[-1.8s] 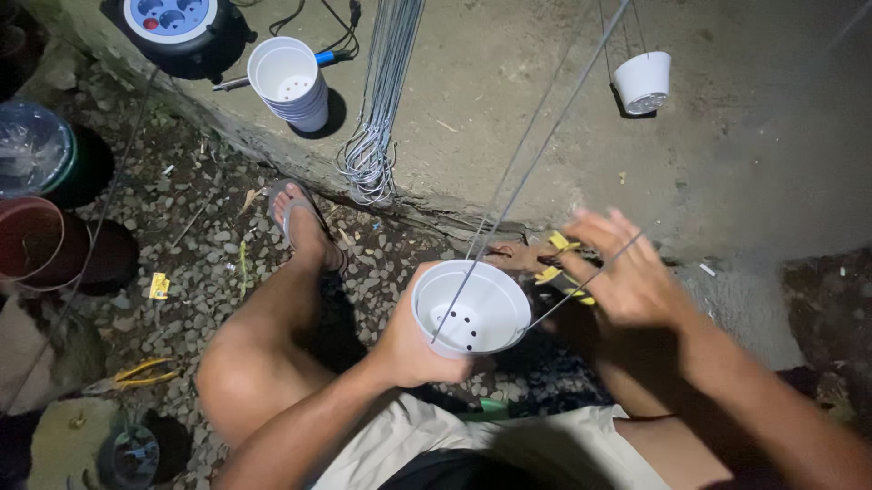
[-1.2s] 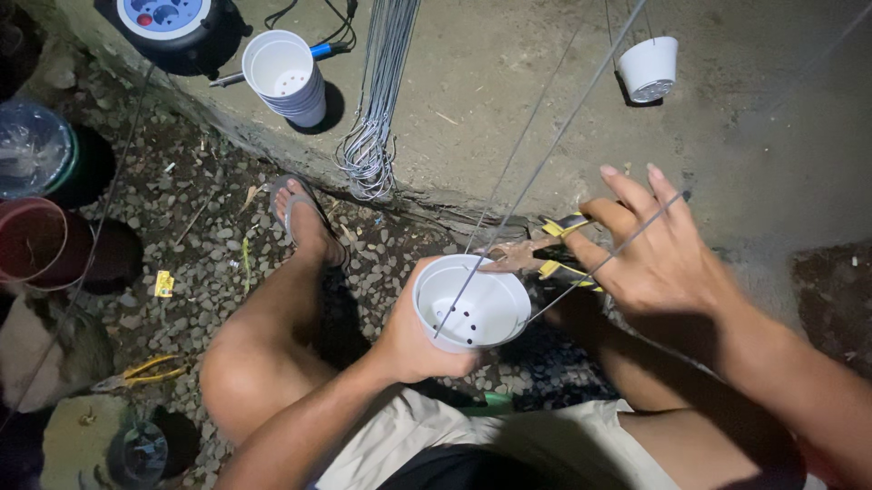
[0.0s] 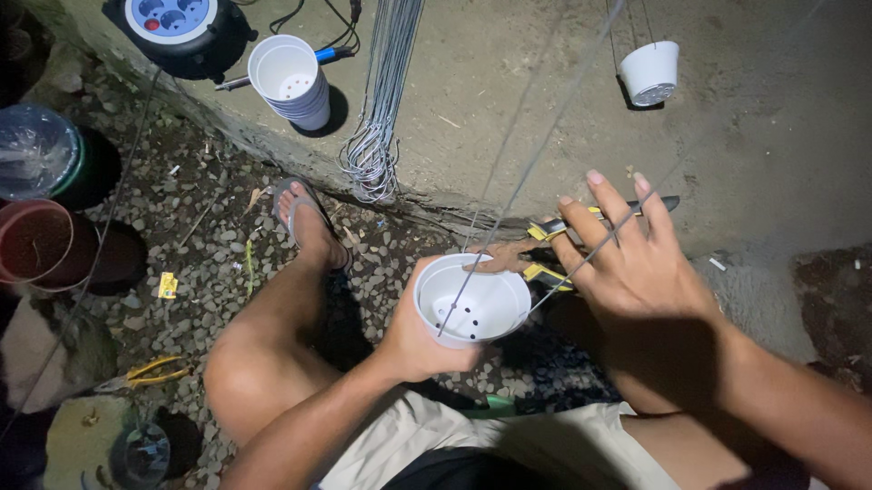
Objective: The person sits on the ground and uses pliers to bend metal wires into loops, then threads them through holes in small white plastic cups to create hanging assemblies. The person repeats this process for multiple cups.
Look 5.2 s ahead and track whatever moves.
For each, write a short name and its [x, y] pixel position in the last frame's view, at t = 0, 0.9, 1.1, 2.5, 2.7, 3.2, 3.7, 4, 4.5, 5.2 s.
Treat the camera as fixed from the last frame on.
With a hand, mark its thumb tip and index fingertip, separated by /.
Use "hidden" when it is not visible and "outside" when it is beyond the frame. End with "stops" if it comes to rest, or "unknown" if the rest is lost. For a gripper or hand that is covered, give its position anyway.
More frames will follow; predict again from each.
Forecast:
yellow and black pliers: [542, 253] [542, 261] [542, 262] [546, 271] [545, 272] [543, 271] [541, 262] [538, 261] [536, 257] [537, 254]
left hand: [482, 350]/[464, 264] [479, 358]/[473, 269] [479, 357]/[474, 270] [480, 367]/[475, 276] [480, 366]/[475, 277] [480, 366]/[472, 276] [478, 359]/[469, 269] [480, 356]/[465, 268] stops
right hand: [581, 288]/[559, 237] [586, 291]/[554, 235] [591, 306]/[558, 242] [592, 309]/[554, 252] [599, 323]/[561, 261] [586, 298]/[567, 267] [589, 281]/[559, 246] [590, 282]/[567, 254] [590, 286]/[570, 259] [591, 271]/[566, 246]

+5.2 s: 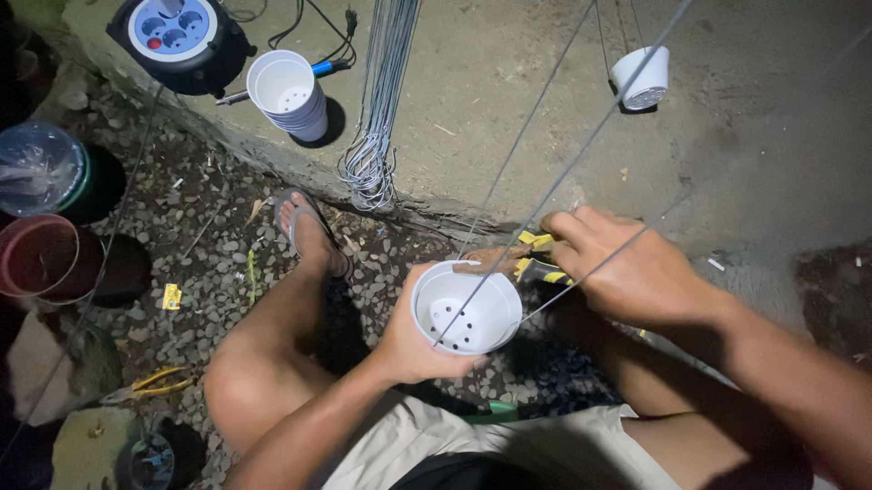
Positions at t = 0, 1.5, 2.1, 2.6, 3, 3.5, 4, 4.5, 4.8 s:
white plastic cup with wire hanger: [466, 308] [491, 297] [555, 379] [466, 406] [469, 415] hidden outside outside hidden
yellow and black pliers: [527, 257] [517, 167] stops
left hand: [479, 361]/[455, 270] [481, 276]/[437, 215] [485, 292]/[441, 205] [455, 57]/outside [414, 27]/[437, 53] [438, 100]/[469, 135] [442, 93]/[466, 131] [437, 86]/[459, 126] [466, 83]/[491, 126]
right hand: [582, 273]/[557, 249] [473, 259]/[502, 184] [472, 275]/[518, 201] [445, 328]/[455, 274] [443, 334]/[457, 274] [457, 232]/[441, 219] [458, 250]/[454, 265] [460, 262]/[455, 282] [455, 280]/[454, 264]

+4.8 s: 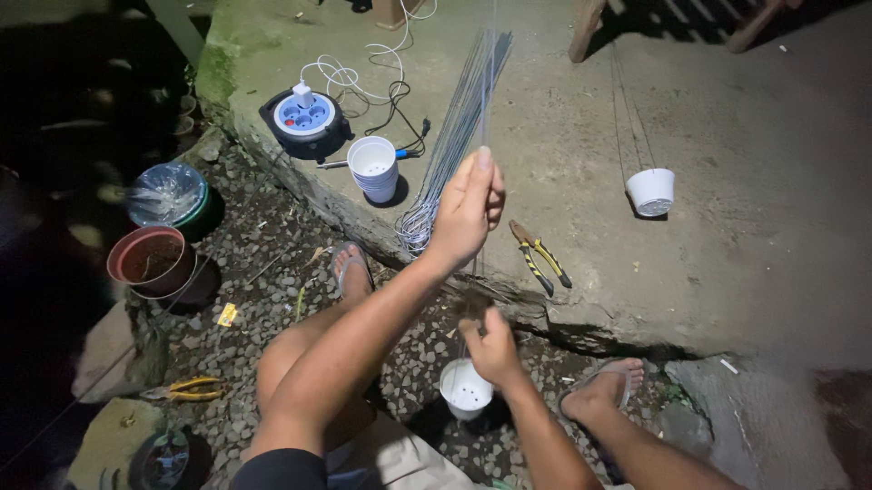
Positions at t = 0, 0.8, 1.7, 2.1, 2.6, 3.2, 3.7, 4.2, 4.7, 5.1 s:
white plastic cup with wire hanger: [466, 388] [548, 361] [750, 309] [719, 212] [687, 189] [649, 178] stops
left hand: [481, 156]/[496, 185] [597, 42]/[616, 40] [553, 272]/[566, 275] [553, 290]/[554, 284] [534, 293]/[539, 281] [499, 283]/[507, 261] [477, 266]/[480, 251] [481, 275]/[485, 256] [484, 278]/[488, 257] [477, 273]/[476, 260]
right hand: [466, 324]/[467, 313] [514, 394]/[528, 360] [729, 314]/[739, 320] [699, 219]/[756, 234] [689, 198]/[704, 195] [449, 218]/[447, 215] [398, 240]/[405, 230] [393, 241]/[401, 228] [400, 222]/[404, 221] [430, 234]/[431, 236]

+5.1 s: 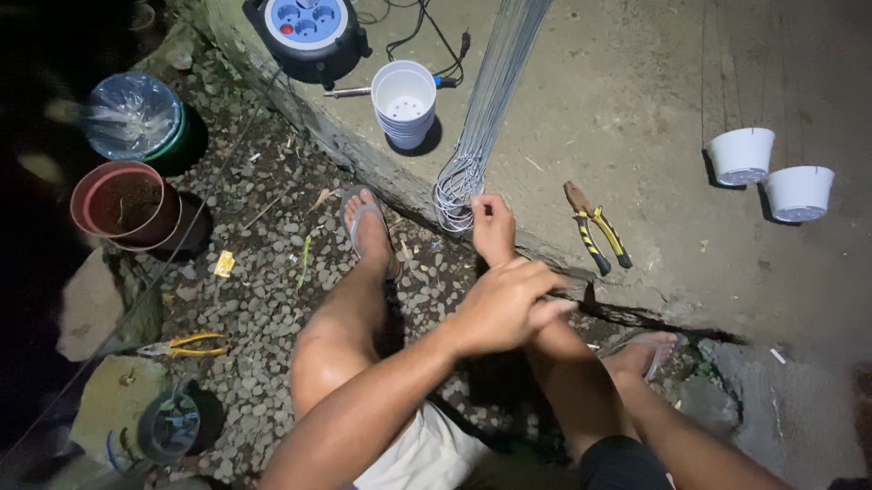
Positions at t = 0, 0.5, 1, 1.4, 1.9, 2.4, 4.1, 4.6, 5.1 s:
three-strand metal wire hanger: hidden hidden hidden hidden hidden [523, 141] [805, 266] outside outside
left hand: [567, 309]/[564, 286] [452, 208]/[461, 176] [461, 196]/[463, 190] [474, 207]/[478, 194] [470, 187]/[474, 187] [487, 207]/[496, 207] outside unknown
right hand: [476, 200]/[477, 202] [473, 208]/[484, 198] [481, 201]/[480, 198] [490, 205]/[500, 189] [484, 201]/[486, 197] [504, 195]/[498, 204] [661, 308]/[674, 271] [709, 393]/[672, 351] [834, 393]/[798, 360]

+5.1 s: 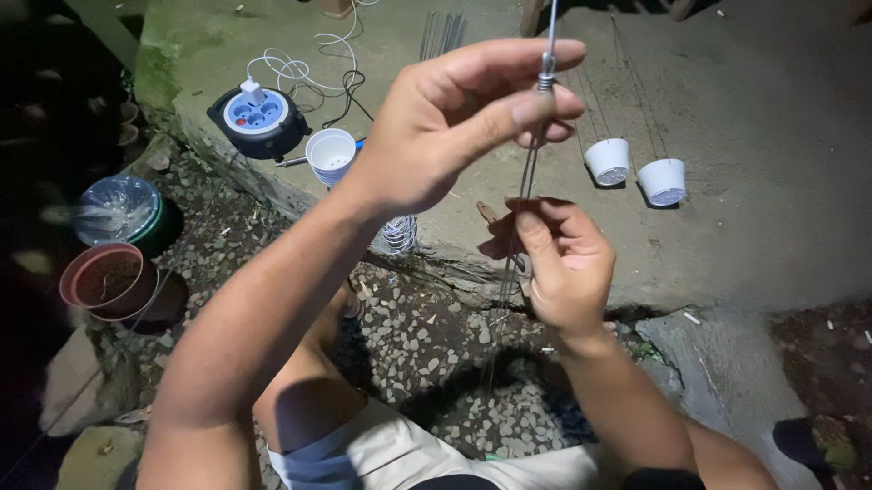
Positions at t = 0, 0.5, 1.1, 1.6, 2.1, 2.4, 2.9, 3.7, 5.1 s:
three-strand metal wire hanger: [526, 184] [490, 186] [480, 190] [485, 189] [468, 192] [475, 196] [471, 198] [464, 210] [467, 222]
left hand: [529, 107]/[560, 59] [502, 119]/[516, 90] [491, 126]/[501, 94] [505, 138]/[512, 105] [486, 140]/[496, 102] [485, 145]/[485, 124] [490, 146]/[501, 121] [475, 104]/[495, 73] [439, 264]/[440, 257]
right hand: [527, 220]/[515, 213] [502, 219]/[505, 216] [495, 216]/[495, 213] [482, 227]/[484, 228] [484, 223]/[485, 223] [488, 220]/[500, 214] [473, 243]/[474, 234] [477, 294]/[473, 288] [468, 210]/[465, 210]

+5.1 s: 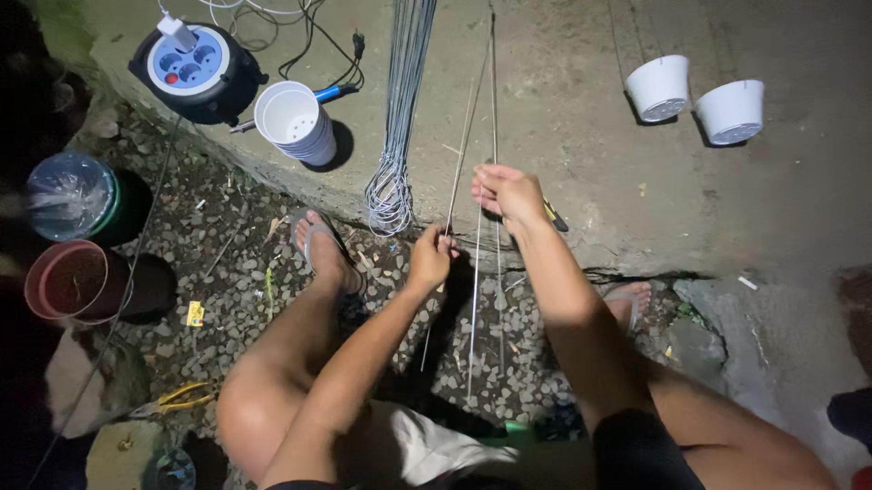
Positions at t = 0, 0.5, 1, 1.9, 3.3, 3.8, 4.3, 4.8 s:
yellow and black pliers: [550, 214] [550, 214] [523, 194] [535, 368] [531, 372] [533, 367] [537, 350] [534, 337]
three-strand metal wire hanger: [478, 184] [479, 187] [476, 227] [480, 275] [482, 279] [487, 273] stops
left hand: [447, 235]/[449, 224] [479, 278]/[486, 271] [475, 303]/[482, 286] [482, 332]/[493, 321] [482, 335]/[491, 325] [487, 335]/[498, 333] stops
right hand: [480, 172]/[476, 170] [496, 155]/[505, 152] [523, 210]/[539, 185] [570, 372]/[553, 375] [562, 388]/[548, 385] [564, 398]/[550, 386] [545, 364]/[538, 347] [543, 348]/[540, 331]

